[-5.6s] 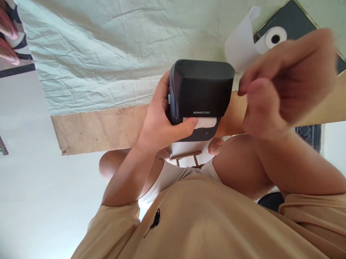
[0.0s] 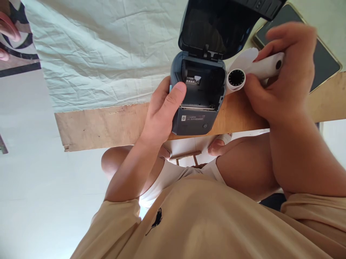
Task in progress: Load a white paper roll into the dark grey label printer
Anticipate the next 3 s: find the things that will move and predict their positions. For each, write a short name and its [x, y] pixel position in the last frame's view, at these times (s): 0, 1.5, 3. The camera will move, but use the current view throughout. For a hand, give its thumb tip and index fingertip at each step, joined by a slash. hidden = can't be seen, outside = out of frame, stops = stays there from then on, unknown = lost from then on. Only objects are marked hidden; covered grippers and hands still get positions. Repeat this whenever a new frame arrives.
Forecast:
white paper roll with narrow core: [266, 68] [210, 78] hidden
left hand: [181, 52]/[187, 92] [194, 94]/[189, 87] [195, 116]/[186, 71]
right hand: [245, 82]/[254, 45] [215, 84]/[209, 82] [234, 89]/[227, 66]

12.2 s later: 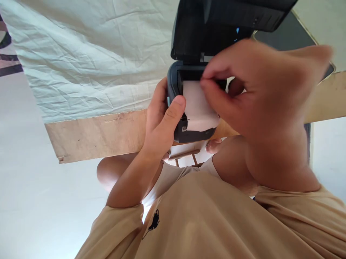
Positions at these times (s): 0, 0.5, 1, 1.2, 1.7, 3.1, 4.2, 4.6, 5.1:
white paper roll with wide black core: [234, 88] [234, 88] [234, 88] [234, 88] [235, 88] [230, 91] [203, 84] [195, 95] [199, 102]
white paper roll with narrow core: [199, 101] [205, 100] [255, 69] [273, 57] [266, 56] stops
left hand: [190, 89]/[188, 90] [189, 90]/[188, 92] [183, 85]/[187, 79] [181, 86]/[187, 81] [182, 85]/[185, 79] [182, 88]/[188, 84] [192, 94]/[180, 89] [180, 102]/[183, 95] [199, 120]/[177, 63]
right hand: [215, 73]/[210, 84] [210, 97]/[205, 88] unknown

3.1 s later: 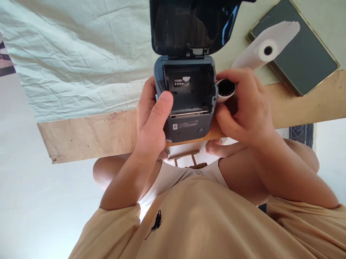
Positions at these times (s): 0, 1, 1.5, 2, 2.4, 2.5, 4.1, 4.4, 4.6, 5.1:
dark grey label printer: [186, 95] [182, 101] [182, 102] [189, 100] [191, 98] [192, 98] [182, 94] [185, 96] [184, 94] [195, 103]
white paper roll with wide black core: [225, 91] [195, 82] [188, 95] [192, 102] hidden hidden hidden hidden hidden [198, 105]
left hand: [170, 87]/[179, 83] [181, 94]/[172, 88] [171, 102]/[174, 95] [191, 121]/[167, 60] [191, 124]/[170, 68] [191, 123]/[171, 68] [141, 66]/[169, 74] [131, 42]/[172, 49] [132, 64]/[169, 71] [191, 108]/[192, 70]
right hand: [220, 106]/[215, 80] [200, 94]/[190, 85] [200, 98]/[193, 96] [225, 87]/[220, 77] unknown

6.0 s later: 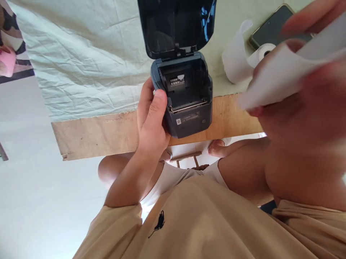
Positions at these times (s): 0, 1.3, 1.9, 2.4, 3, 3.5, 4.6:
dark grey label printer: [184, 94] [185, 94] [186, 95] [187, 94] [187, 96] [191, 102] [194, 100]
white paper roll with wide black core: [287, 76] [224, 87] stops
white paper roll with narrow core: [263, 57] [263, 57] [251, 69] [248, 68] [256, 62] [209, 90] [199, 107]
left hand: [166, 84]/[177, 85] [170, 81]/[176, 80] [175, 82]/[179, 81] [173, 81]/[178, 81] [174, 81]/[178, 82] [196, 110]/[184, 77] [196, 119]/[175, 63]
right hand: [276, 78]/[246, 71] [245, 82]/[264, 33] [235, 86]/[237, 58] [233, 86]/[235, 55] [240, 81]/[250, 34] [213, 95]/[201, 80] unknown

